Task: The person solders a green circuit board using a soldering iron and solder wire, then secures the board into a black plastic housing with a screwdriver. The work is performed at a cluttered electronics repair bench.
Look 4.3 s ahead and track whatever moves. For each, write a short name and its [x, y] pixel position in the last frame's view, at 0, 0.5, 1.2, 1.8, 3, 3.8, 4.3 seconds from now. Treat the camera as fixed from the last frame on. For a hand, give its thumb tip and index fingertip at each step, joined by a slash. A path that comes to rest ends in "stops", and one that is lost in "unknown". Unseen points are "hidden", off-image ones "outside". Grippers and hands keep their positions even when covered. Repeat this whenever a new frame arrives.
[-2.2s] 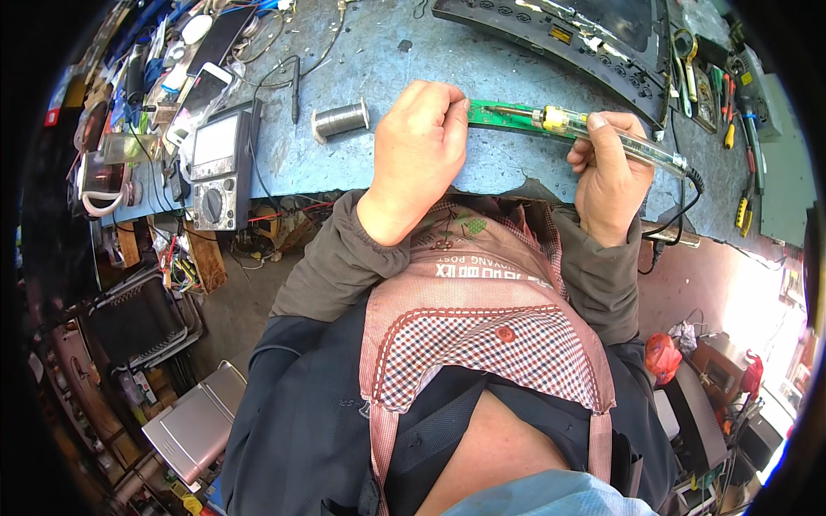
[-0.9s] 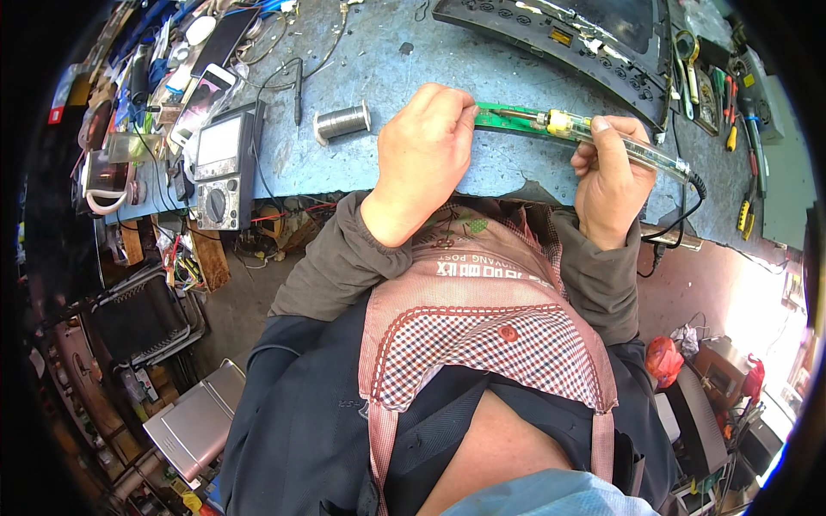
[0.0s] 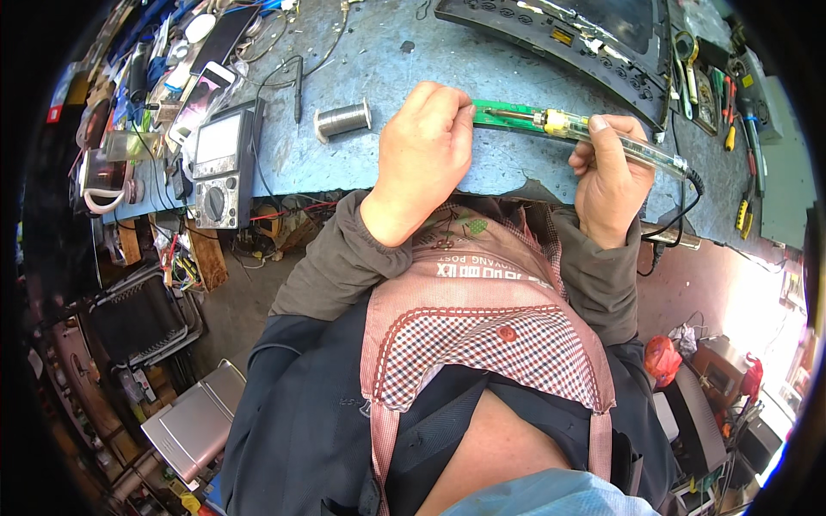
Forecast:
soldering iron with clear handle: [591, 133] [591, 133] [598, 136] [595, 135] [607, 137] stops
right hand: [595, 119]/[594, 123] [594, 119]/[592, 123] [604, 121]/[604, 124] [599, 119]/[598, 123] [612, 124]/[609, 126] [606, 121]/[605, 123] [613, 122]/[611, 126]

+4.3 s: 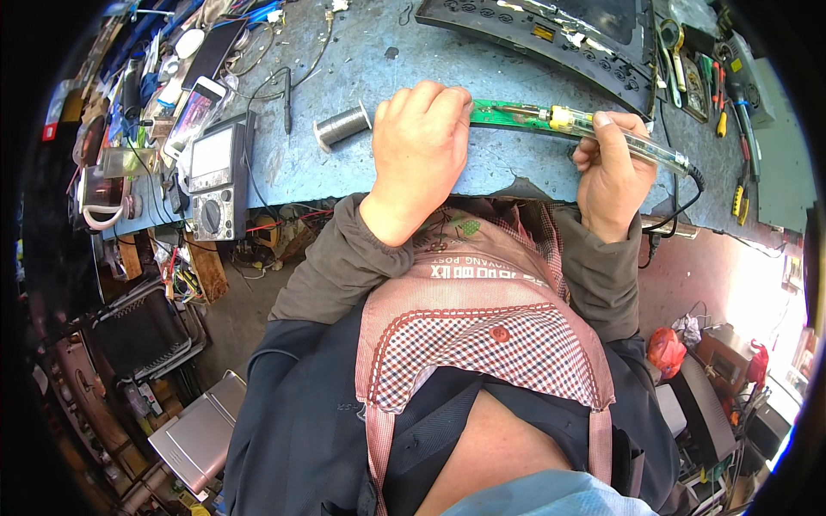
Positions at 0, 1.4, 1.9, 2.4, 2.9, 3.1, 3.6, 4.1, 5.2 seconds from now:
long green circuit board with tan back: [534, 117] [534, 117] [534, 117] [534, 117] [534, 117] [534, 117] [534, 117] [534, 117] [484, 107]
spool of solder wire: [343, 126] [344, 127] [345, 127] [344, 127] [345, 127] [345, 126] [345, 127] [345, 126] [319, 112]
left hand: [466, 110]/[467, 104] [463, 110]/[463, 102] [463, 117]/[465, 112] [463, 118]/[465, 114] [466, 114]/[466, 105] [468, 116]/[471, 108] [468, 116]/[473, 108] [464, 107]/[466, 100] [402, 117]/[403, 105]
right hand: [600, 115]/[598, 119] [601, 118]/[598, 119] [590, 117]/[588, 119] [588, 118]/[588, 118] [602, 118]/[597, 119] [598, 117]/[596, 119] [593, 118]/[593, 120] [604, 118]/[601, 119] [619, 128]/[614, 124]

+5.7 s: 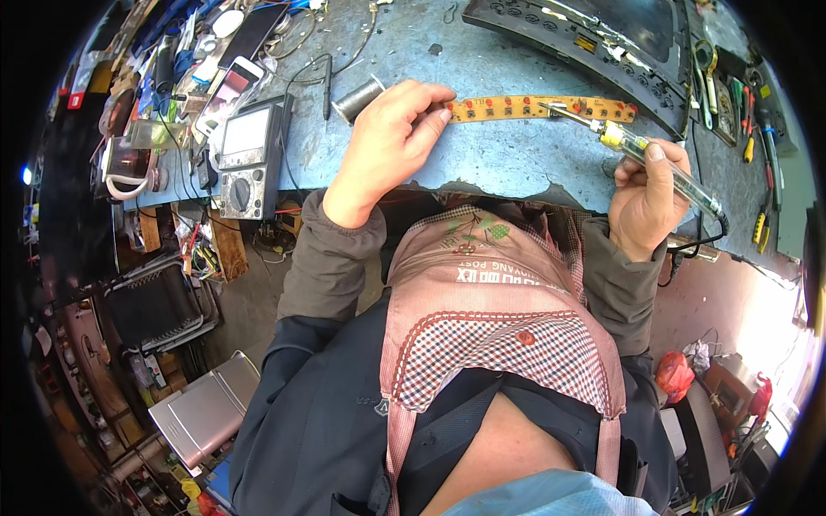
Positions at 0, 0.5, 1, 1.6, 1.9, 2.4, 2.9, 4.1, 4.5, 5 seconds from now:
soldering iron with clear handle: [638, 147] [634, 147] [631, 146] [631, 149] [632, 149] [638, 157] [637, 156] [607, 180] [589, 169] [588, 168]
long green circuit board with tan back: [542, 107] [545, 112] [547, 112] [548, 121] [550, 120] [552, 128] [556, 126] [545, 151] stops
left hand: [441, 113]/[448, 97] [448, 123]/[453, 106] [458, 125]/[455, 110] [460, 144]/[459, 127] [461, 148]/[461, 130] [470, 158]/[474, 136] [466, 149]/[476, 134] [437, 149]/[439, 138] [450, 151]/[452, 145] [455, 153]/[456, 147]
right hand: [654, 146]/[649, 141] [651, 146]/[648, 141] [648, 146]/[645, 142] [649, 148]/[645, 143] [649, 148]/[646, 143] [662, 162]/[653, 150] [661, 160]/[652, 150] [614, 185]/[610, 162] [583, 174]/[586, 154] [586, 171]/[584, 151]

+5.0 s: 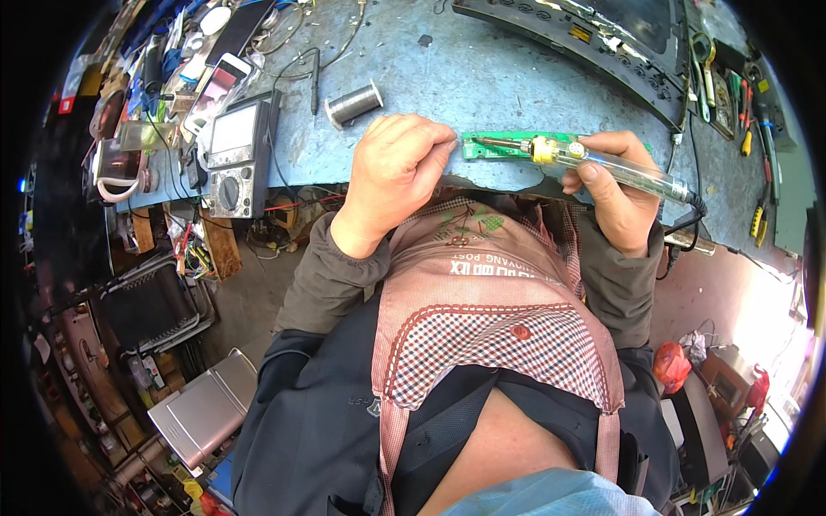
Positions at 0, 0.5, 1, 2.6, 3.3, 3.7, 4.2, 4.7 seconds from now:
soldering iron with clear handle: [583, 160] [583, 160] [583, 160] [600, 141] [601, 146] [598, 144] stops
long green circuit board with tan back: [538, 142] [538, 142] [538, 142] [545, 134] [549, 129] [549, 126] stops
left hand: [446, 146]/[448, 140] [449, 146]/[451, 139] [450, 148]/[452, 143] [472, 137]/[472, 108] [475, 124]/[474, 113] [472, 119]/[473, 113] [476, 119]/[481, 119] [477, 117]/[482, 119]
right hand: [581, 164]/[580, 143] [579, 162]/[579, 146] [579, 162]/[579, 147] [610, 139]/[603, 129] [606, 146]/[601, 131] [602, 143]/[597, 129] stops

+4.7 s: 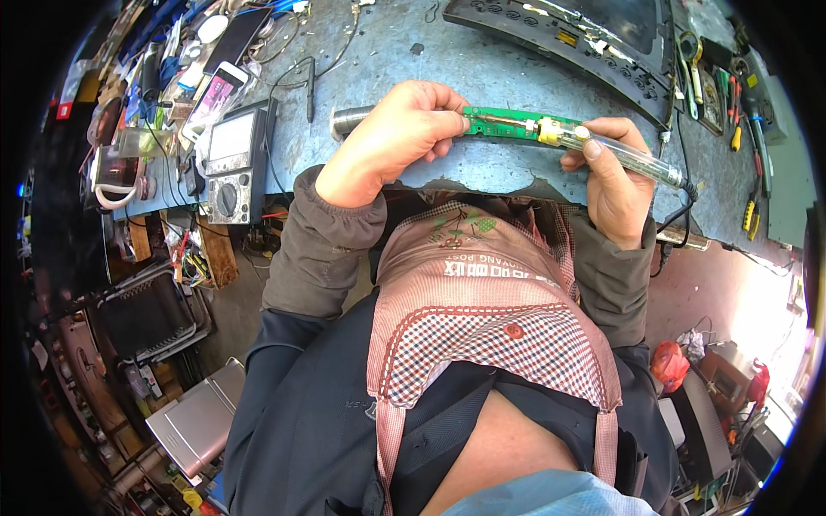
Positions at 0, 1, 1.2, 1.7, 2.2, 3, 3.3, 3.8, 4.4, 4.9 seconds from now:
left hand: [467, 123]/[472, 125] [471, 130]/[474, 121] [470, 130]/[474, 123] [468, 129]/[473, 123] [472, 126]/[469, 113] [443, 114]/[433, 110] [446, 115]/[442, 110] [443, 127]/[441, 126] stops
right hand: [587, 141]/[583, 125] [588, 143]/[583, 126] [585, 145]/[580, 129] [581, 148]/[577, 129] [605, 140]/[598, 122] [591, 134]/[584, 122] [586, 134]/[580, 124] [579, 135]/[575, 124] [578, 134]/[573, 124] [585, 133]/[579, 125]

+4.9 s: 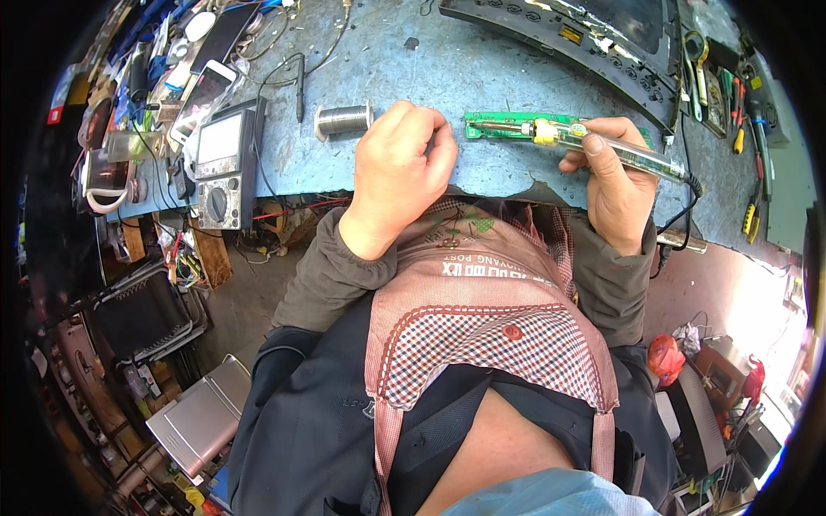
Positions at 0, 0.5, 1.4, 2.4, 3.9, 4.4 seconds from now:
soldering iron with clear handle: [581, 139] [580, 139] [582, 137] [587, 127] [724, 212] hidden
long green circuit board with tan back: [550, 124] [550, 124] [550, 124] [550, 124] [550, 124] [568, 124]
spool of solder wire: [343, 120] [344, 121] [341, 121] [347, 126] [318, 124] [318, 124]
left hand: [442, 132]/[439, 131] [450, 133]/[445, 134] [440, 119]/[435, 117] [448, 137]/[449, 130] [421, 115]/[424, 87] [515, 146]/[533, 103]
right hand: [588, 135]/[581, 126] [592, 138]/[586, 129] [590, 136]/[583, 124] [587, 109]/[583, 109] [737, 218]/[734, 204] unknown

